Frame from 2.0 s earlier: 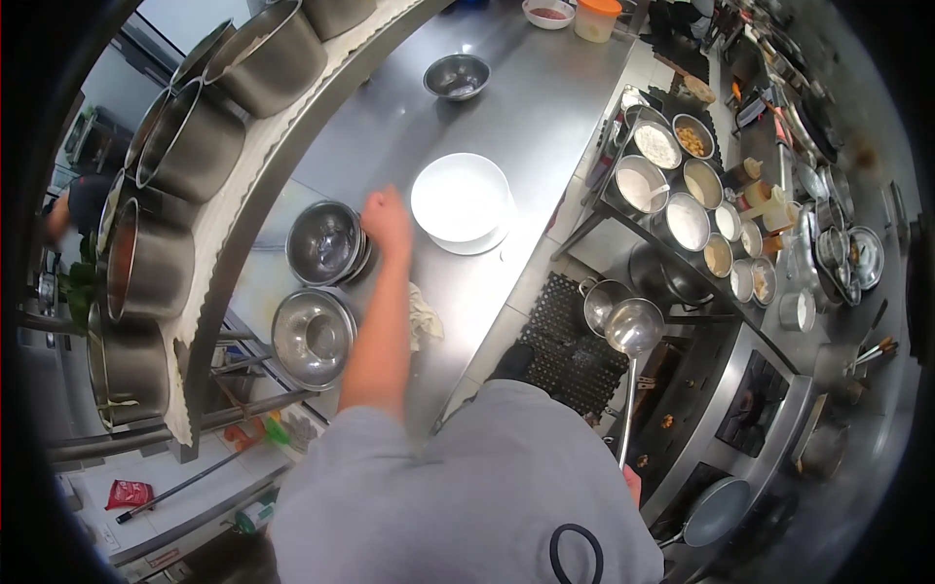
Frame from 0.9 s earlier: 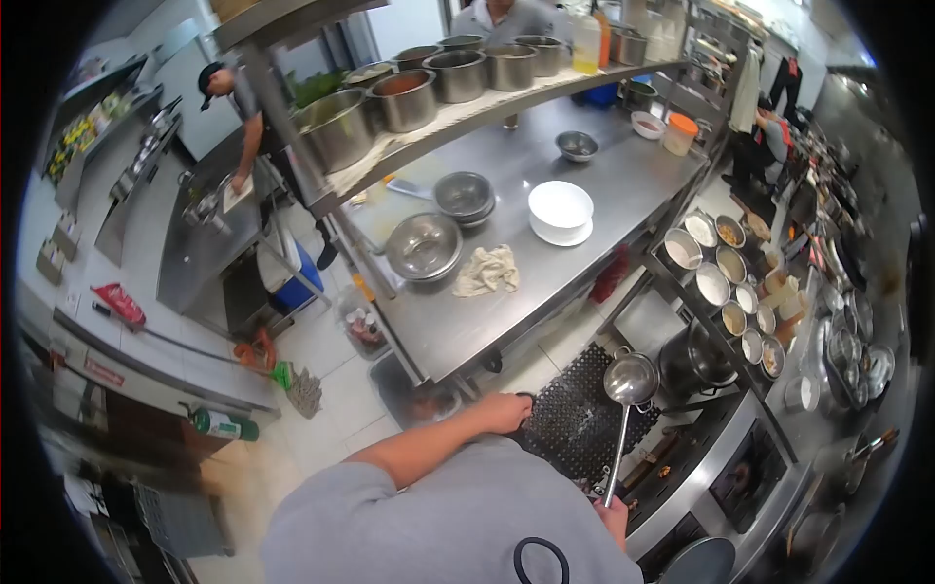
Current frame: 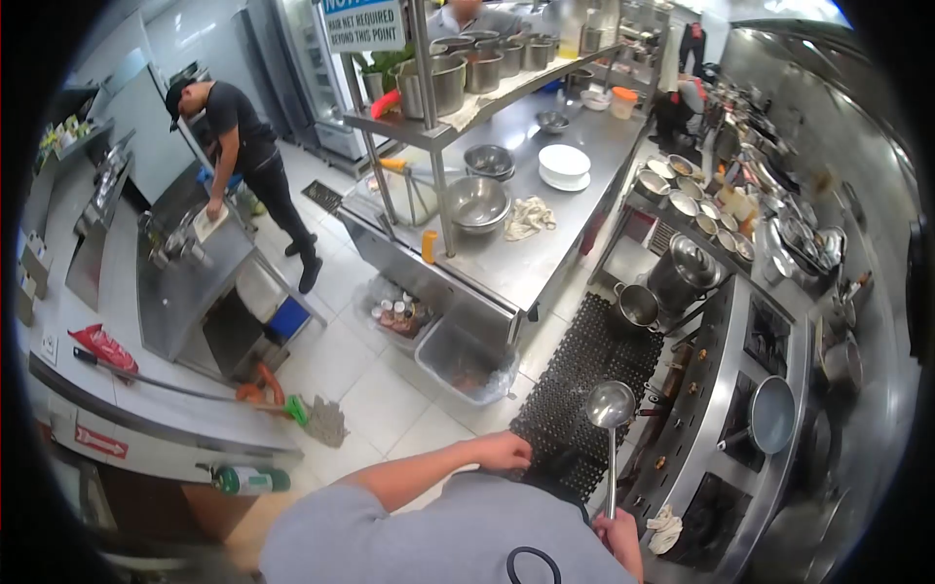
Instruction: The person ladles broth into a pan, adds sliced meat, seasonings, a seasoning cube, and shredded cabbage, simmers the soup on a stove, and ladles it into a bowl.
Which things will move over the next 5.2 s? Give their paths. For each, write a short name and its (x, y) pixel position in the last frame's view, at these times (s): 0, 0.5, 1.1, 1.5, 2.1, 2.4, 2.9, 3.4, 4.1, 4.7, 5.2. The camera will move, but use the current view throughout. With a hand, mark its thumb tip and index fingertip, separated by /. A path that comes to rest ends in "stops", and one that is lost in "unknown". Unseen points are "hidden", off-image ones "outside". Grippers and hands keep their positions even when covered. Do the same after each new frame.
long steel ladle: (612, 450) (573, 539) outside outside outside outside outside (647, 358) (660, 272) (694, 201) (698, 193)
right hand: (597, 522)/(600, 520) outside outside outside outside outside outside (666, 445)/(663, 440) (722, 240)/(720, 241) (736, 207)/(734, 209) (741, 205)/(739, 207)

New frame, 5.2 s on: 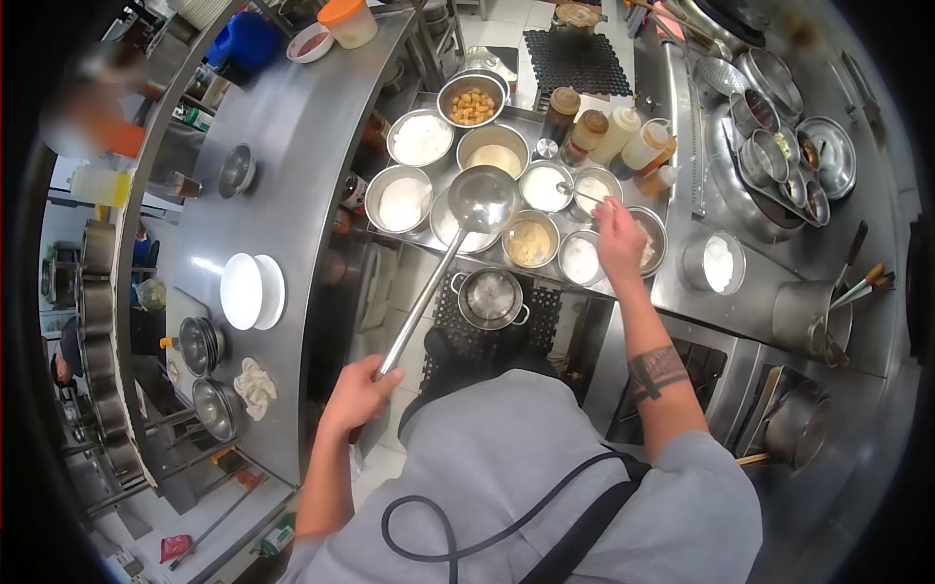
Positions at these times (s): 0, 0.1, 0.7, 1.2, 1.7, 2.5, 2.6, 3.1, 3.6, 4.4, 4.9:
small metal spoon: (580, 194) (565, 196) (573, 202) (567, 195) (563, 195) (552, 233) (550, 234) (543, 233) (537, 237) stops
left hand: (402, 375)/(389, 387) (401, 376)/(389, 389) (405, 382)/(392, 396) (415, 364)/(401, 379) (428, 355)/(417, 374) (422, 360)/(411, 375) (418, 363)/(406, 379) (411, 374)/(401, 390) (412, 376)/(404, 388) (406, 376)/(399, 393) (404, 380)/(397, 394)
right hand: (605, 207)/(606, 199) (585, 195)/(585, 197) (607, 203)/(600, 203) (612, 202)/(603, 202) (591, 187)/(585, 191) (574, 225)/(573, 223) (572, 225)/(569, 226) (567, 224)/(563, 225) (560, 222)/(554, 225) stops

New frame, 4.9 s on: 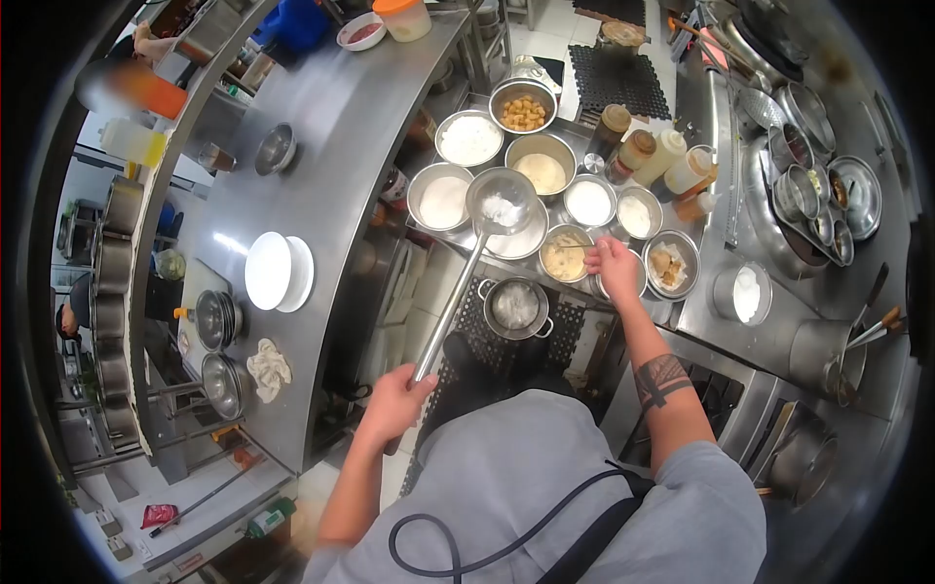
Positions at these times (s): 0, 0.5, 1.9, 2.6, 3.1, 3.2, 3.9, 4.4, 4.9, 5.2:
long steel ladle: (459, 289) (459, 291) (459, 293) (464, 294) (466, 293) (467, 294) (463, 301) (466, 298) (484, 298) (472, 296)
small metal spoon: (576, 245) (574, 264) (588, 246) (581, 265) (588, 259) (585, 260) (579, 257) (592, 254) (601, 236) (580, 251)
left hand: (435, 379)/(424, 393) (435, 381)/(427, 393) (434, 379)/(423, 397) (437, 381)/(424, 397) (440, 379)/(428, 394) (440, 381)/(429, 396) (438, 385)/(427, 401) (440, 381)/(429, 397) (455, 381)/(443, 396) (446, 380)/(436, 396)
right hand: (602, 242)/(595, 241) (609, 256)/(600, 259) (612, 243)/(607, 242) (608, 254)/(600, 258) (618, 252)/(610, 254) (615, 253)/(607, 255) (607, 255)/(599, 254) (631, 248)/(620, 250) (622, 228)/(616, 230) (605, 241)/(598, 243)

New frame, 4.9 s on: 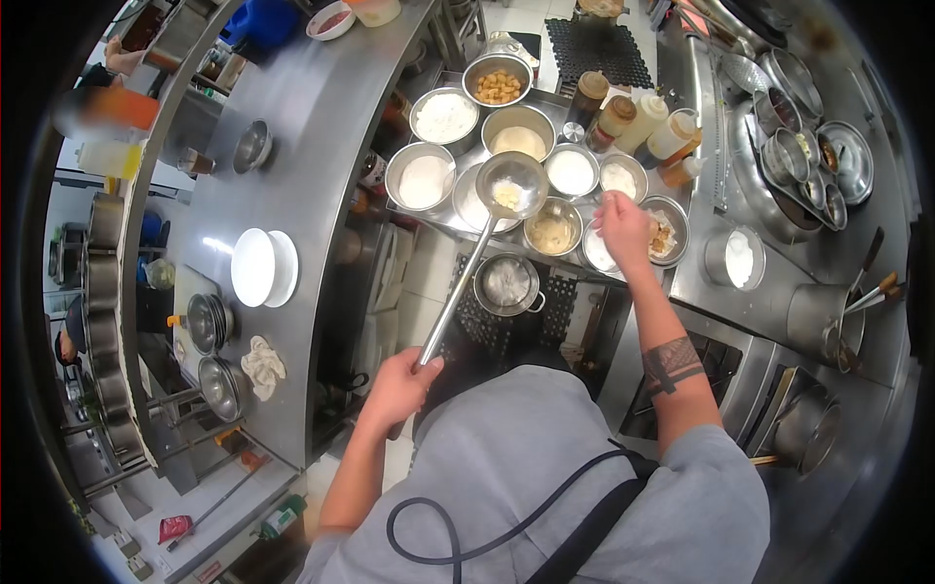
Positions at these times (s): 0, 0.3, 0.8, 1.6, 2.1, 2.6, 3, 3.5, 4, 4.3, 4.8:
long steel ladle: (466, 274) (453, 273) (456, 270) (491, 282) (495, 274) (502, 271) (507, 272) (528, 276) (510, 267) stops
small metal spoon: (584, 204) (564, 222) (560, 223) (624, 249) (636, 256) (623, 252) (642, 256) (640, 244) (641, 253) (626, 251) (651, 253)
left hand: (442, 361)/(432, 378) (433, 362)/(424, 378) (434, 361)/(425, 377) (457, 365)/(445, 380) (454, 355)/(442, 370) (459, 352)/(447, 367) (466, 350)/(452, 364) (482, 350)/(468, 363) (469, 343)/(457, 355) stops
right hand: (605, 195)/(599, 198) (589, 209)/(582, 212) (588, 213)/(580, 217) (652, 241)/(643, 245) (667, 256)/(658, 256) (651, 251)/(642, 252) (676, 258)/(666, 257) (665, 244)/(656, 244) (675, 253)/(664, 254) (656, 248)/(648, 250) (679, 252)/(670, 252)

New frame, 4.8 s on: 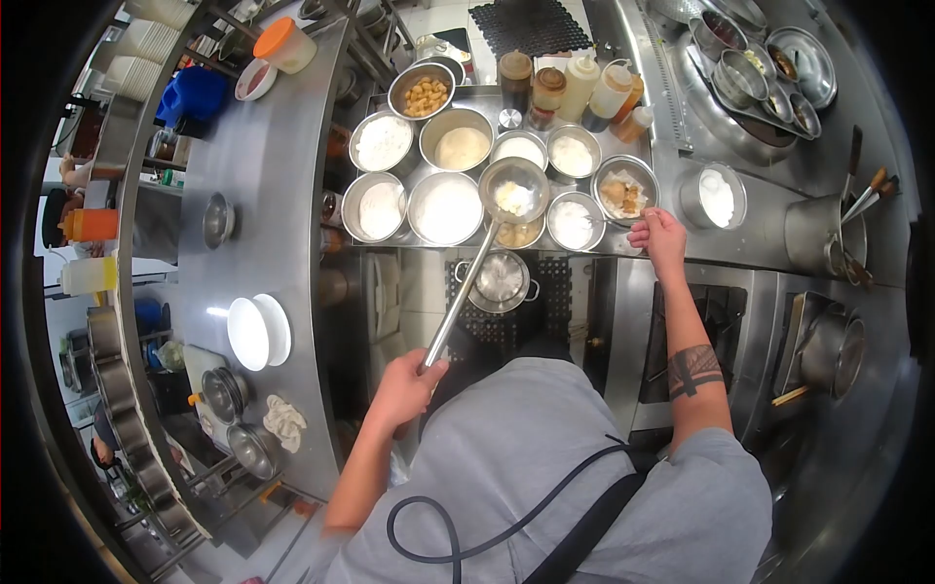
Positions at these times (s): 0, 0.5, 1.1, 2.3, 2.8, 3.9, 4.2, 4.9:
long steel ladle: (467, 280) (481, 283) (617, 539) outside outside outside outside (600, 579)
small metal spoon: (619, 219) (597, 208) hidden hidden hidden hidden hidden hidden
left hand: (446, 364)/(438, 376) (451, 366)/(440, 379) (534, 527)/(543, 519) (532, 547)/(534, 539) (540, 540)/(547, 531) (528, 546)/(530, 534) (516, 554)/(516, 541) (444, 542)/(440, 532)
right hand: (648, 210)/(639, 212) (632, 200)/(629, 196) (540, 520)/(540, 500) outside outside outside outside (574, 568)/(574, 566)

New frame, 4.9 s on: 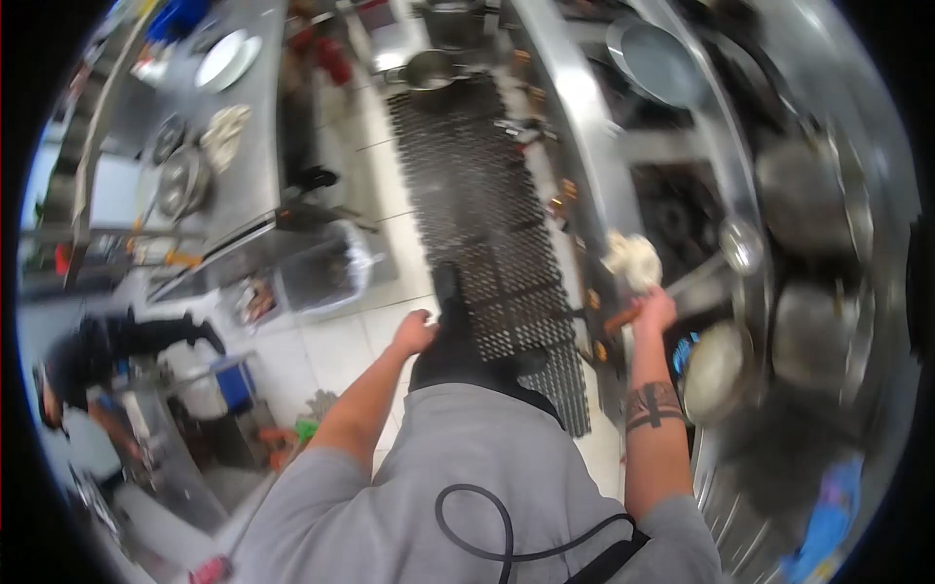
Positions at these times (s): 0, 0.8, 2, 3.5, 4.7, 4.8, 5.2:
brown-capped sauce bottle with red label: hidden hidden outside (731, 464) outside outside outside
left hand: (436, 326)/(427, 316) (261, 165)/(256, 169) (278, 154)/(252, 155) (285, 156)/(274, 142) (270, 146)/(274, 127) (279, 147)/(283, 128) (345, 111)/(341, 110)
right hand: (651, 286)/(649, 285) (352, 164)/(359, 160) outside (719, 481)/(745, 470) outside outside outside

